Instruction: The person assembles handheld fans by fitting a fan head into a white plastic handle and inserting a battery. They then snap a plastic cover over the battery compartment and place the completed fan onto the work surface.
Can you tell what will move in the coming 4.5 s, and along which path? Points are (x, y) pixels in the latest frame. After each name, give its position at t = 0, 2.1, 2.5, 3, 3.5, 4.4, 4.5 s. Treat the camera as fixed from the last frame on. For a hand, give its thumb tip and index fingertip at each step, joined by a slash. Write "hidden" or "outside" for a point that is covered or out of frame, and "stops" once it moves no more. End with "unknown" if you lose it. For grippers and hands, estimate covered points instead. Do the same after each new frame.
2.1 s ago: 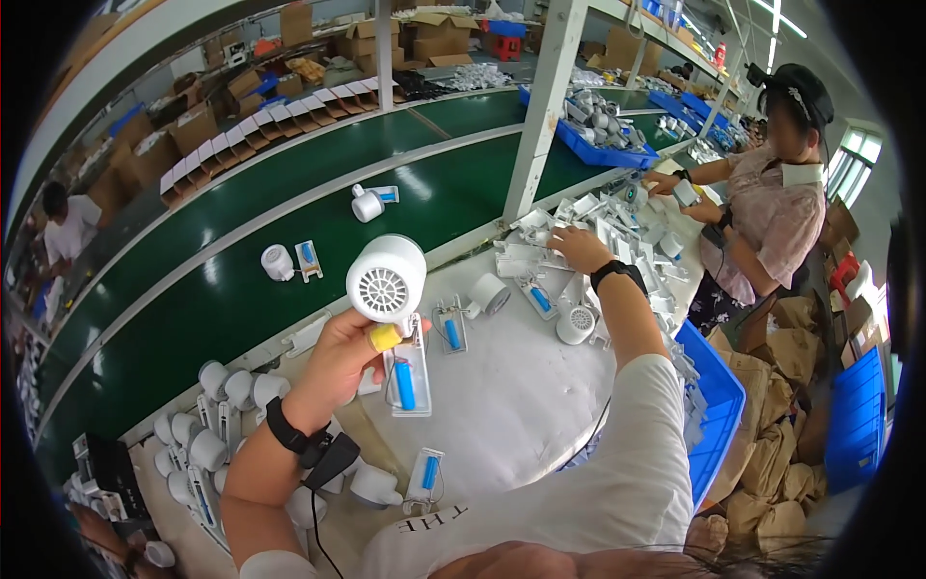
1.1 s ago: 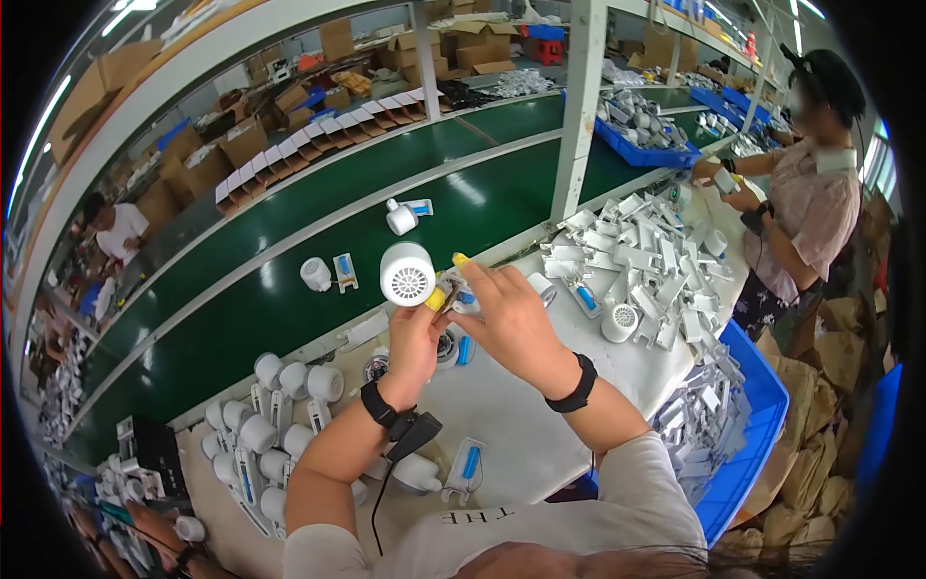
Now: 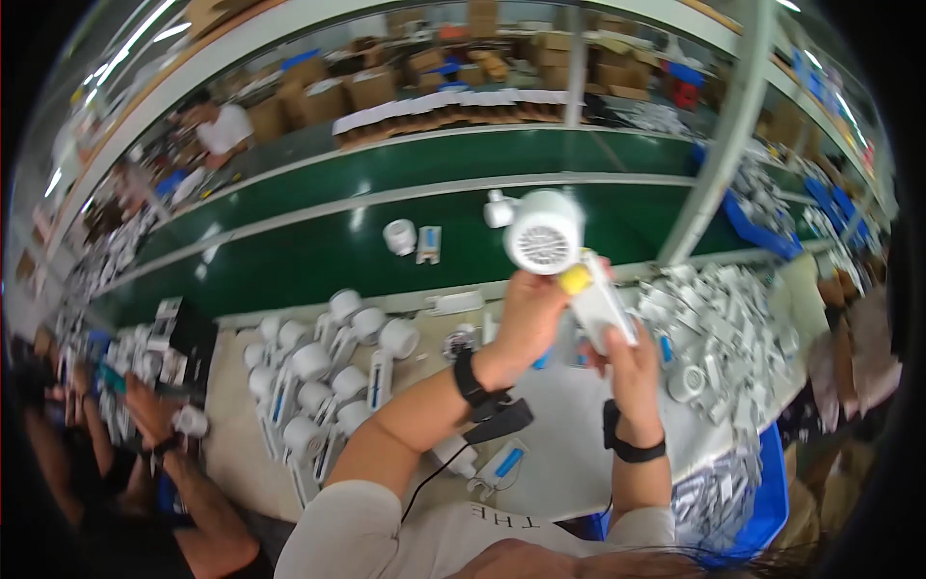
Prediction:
white handheld fan: (412, 240) (369, 239) (370, 268) (558, 354) (543, 395) (500, 360) (497, 358)
white handheld fan: (502, 211) (555, 290) (586, 403) stops
left hand: (583, 274)/(595, 258) (381, 267)/(408, 249) (379, 240)/(391, 233) (548, 342)/(568, 306) (514, 374)/(543, 365) (480, 363)/(499, 337) (477, 362)/(492, 336)
right hand: (614, 325)/(601, 324) (563, 340)/(553, 294) (584, 431)/(590, 392) (550, 400)/(541, 346) (567, 428)/(559, 392) (662, 377)/(664, 365) (664, 376)/(666, 362)

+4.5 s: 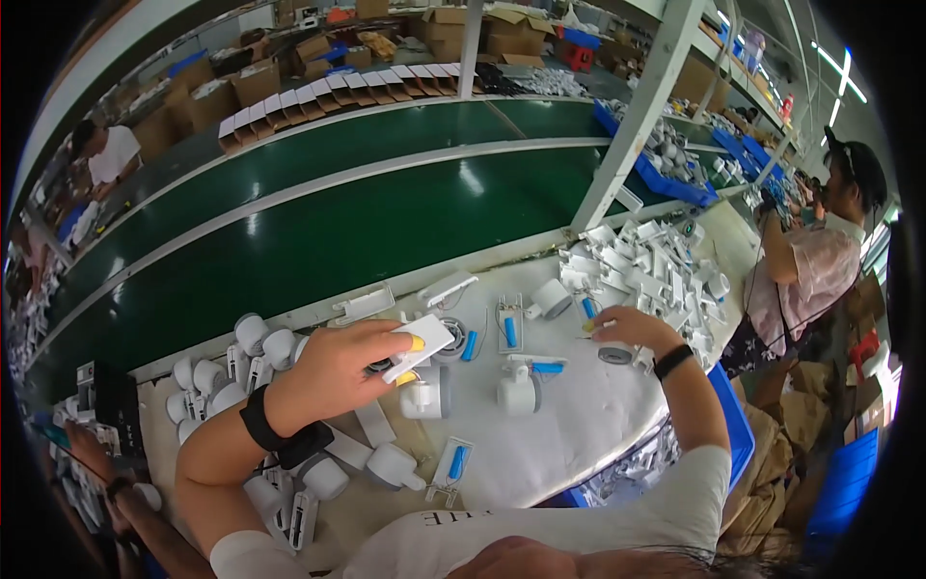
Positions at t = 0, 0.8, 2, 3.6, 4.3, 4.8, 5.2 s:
white handheld fan: (422, 368) (380, 357) (540, 301) (483, 324) (469, 337) (473, 340) (484, 341)
white round fan head: (615, 349) (455, 110) (500, 92) stops
white fan handle with blue battery: (589, 308) (367, 188) (340, 197) (480, 115) stops
left hand: (401, 376)/(412, 346) (362, 365)/(371, 334) (345, 216)/(354, 205) (454, 338)/(461, 291) (436, 346)/(455, 340) (451, 344)/(453, 343) (458, 347)/(466, 345)
right hand: (596, 340)/(593, 325) (423, 183)/(423, 186) (568, 328)/(538, 284) (529, 330)/(498, 289) (517, 358)/(520, 272) (506, 361)/(529, 282) (525, 360)/(538, 279)

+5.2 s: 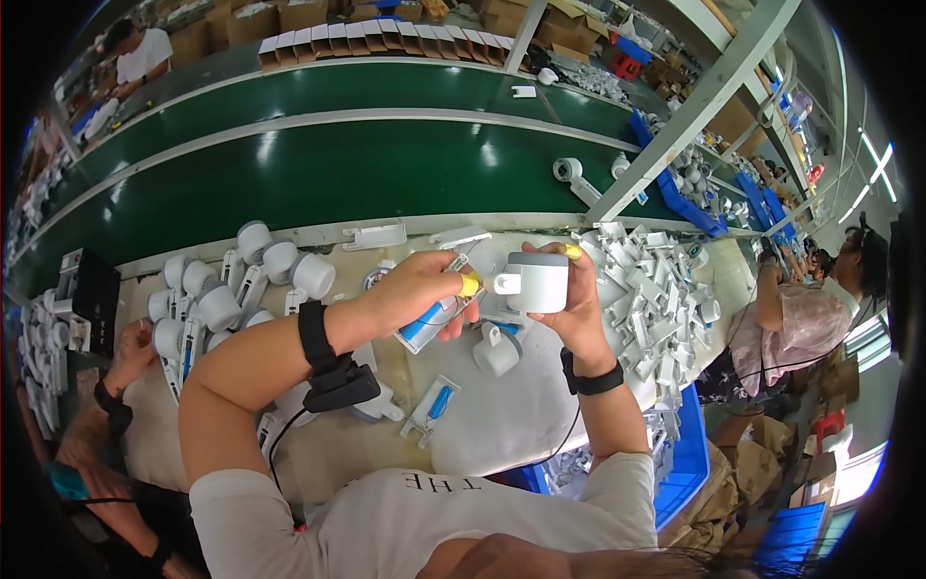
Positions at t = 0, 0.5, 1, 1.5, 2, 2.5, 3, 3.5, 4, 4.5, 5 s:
white handheld fan: (495, 288) (496, 291) (501, 295) (501, 302) (498, 300) (480, 301) (478, 256) (472, 247) (472, 257) (456, 260) (460, 251)
white plastic battery cover: hidden hidden hidden hidden hidden hidden hidden (570, 332) (562, 301) (495, 283) (498, 281)
left hand: (470, 287)/(475, 288) (473, 292)/(474, 291) (479, 303)/(481, 300) (479, 310)/(482, 311) (468, 321)/(471, 298) (457, 318)/(459, 313) (474, 267)/(485, 266) (468, 253)/(483, 245) (476, 272)/(488, 249) (457, 266)/(458, 240) (472, 264)/(479, 233)
right hand: (529, 317)/(559, 242) (527, 321)/(560, 247) (536, 326)/(563, 249) (539, 329)/(558, 252) (534, 324)/(540, 253) (500, 323)/(504, 264) (637, 334)/(646, 325) (571, 355)/(558, 345) (558, 332)/(585, 291) (492, 309)/(512, 259) (492, 307)/(531, 259)

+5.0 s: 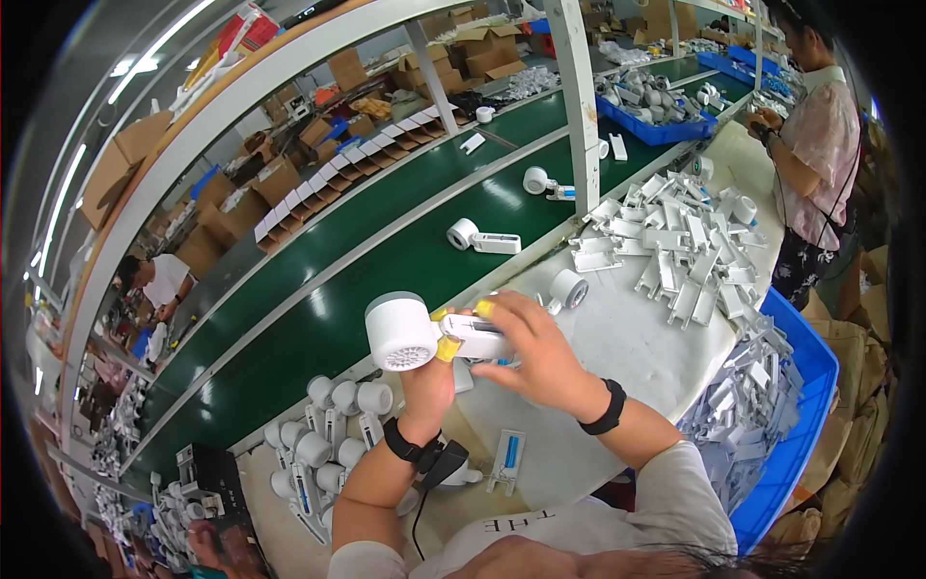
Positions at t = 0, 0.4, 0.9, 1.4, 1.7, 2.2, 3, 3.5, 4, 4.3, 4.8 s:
white handheld fan: (434, 334) (434, 325) (443, 336) (447, 336) (456, 345) (448, 331) (432, 311) (430, 316) (441, 304) (489, 268) (211, 447)
white plastic battery cover: (475, 340) (485, 358) (478, 366) (479, 370) (485, 365) (477, 341) (459, 327) (461, 323) (461, 333) (394, 408) hidden
left hand: (452, 338)/(448, 310) (444, 332)/(447, 304) (454, 342)/(453, 312) (463, 345)/(461, 311) (466, 347)/(461, 319) (456, 339)/(453, 313) (440, 314)/(434, 286) (450, 318)/(434, 289) (453, 312)/(445, 282) (476, 305)/(469, 270) (226, 460)/(211, 456)
right hand: (484, 362)/(489, 309) (491, 362)/(477, 328) (495, 371)/(476, 343) (497, 375)/(481, 342) (499, 377)/(483, 340) (496, 356)/(480, 311) (496, 338)/(498, 316) (476, 343)/(470, 291) (510, 331)/(506, 306) (551, 343)/(551, 297) (464, 291)/(463, 278)

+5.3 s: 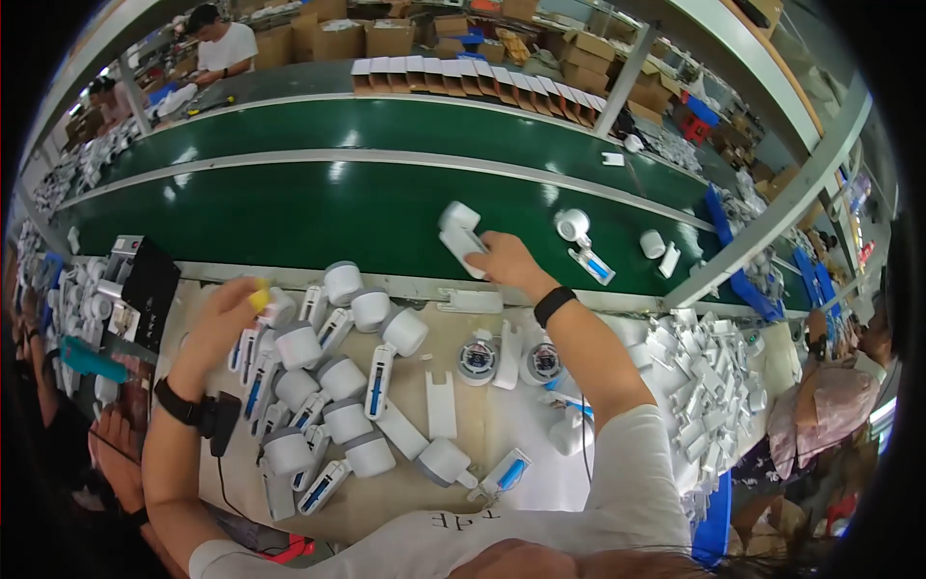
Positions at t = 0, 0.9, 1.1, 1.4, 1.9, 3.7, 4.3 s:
white handheld fan: (177, 311) (198, 372) stops
white handheld fan: (463, 236) (172, 305) (175, 320) (180, 344) stops
white handheld fan: (582, 243) (578, 240) (556, 247) (531, 267) (539, 310) (568, 360) (508, 306)
left hand: (256, 300)/(261, 291) (164, 317)/(161, 316) (162, 340)/(160, 328) (377, 268)/(406, 298) (541, 296)/(554, 312) (553, 394)/(555, 364) (532, 319)/(546, 322)
right hand: (469, 258)/(482, 263) (580, 275)/(590, 267) (556, 260)/(562, 272) (545, 291)/(544, 294) (557, 400)/(583, 353) (608, 389)/(620, 325) (649, 362)/(651, 366)

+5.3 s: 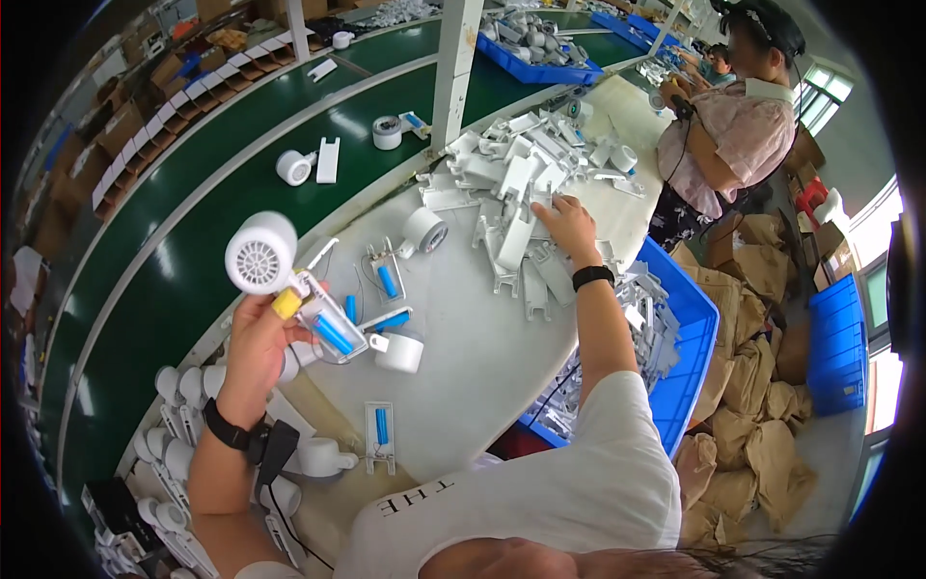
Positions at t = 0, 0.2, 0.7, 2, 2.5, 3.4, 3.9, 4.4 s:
white handheld fan: (292, 285) (326, 289) (312, 283) (281, 288) (290, 248) (145, 453) stops
white plastic battery cover: hidden hidden hidden (332, 311) (251, 446) (161, 476) (151, 479) (151, 479)
white handheld fan: (310, 165) (310, 165) (310, 165) (310, 165) (310, 165) (263, 208) (242, 209) (302, 306)
left hand: (287, 295)/(301, 277) (319, 294)/(336, 279) (313, 292)/(325, 266) (297, 295)/(296, 266) (285, 269)/(292, 226) (155, 454)/(145, 450) (166, 301)/(195, 294) (245, 297)/(270, 289)
right hand: (542, 207)/(560, 203) (511, 217)/(517, 212) (460, 276)/(476, 257) (341, 320)/(340, 250) (396, 301)/(391, 276) (288, 212)/(286, 177) (238, 217)/(232, 202) (323, 378)/(277, 368)

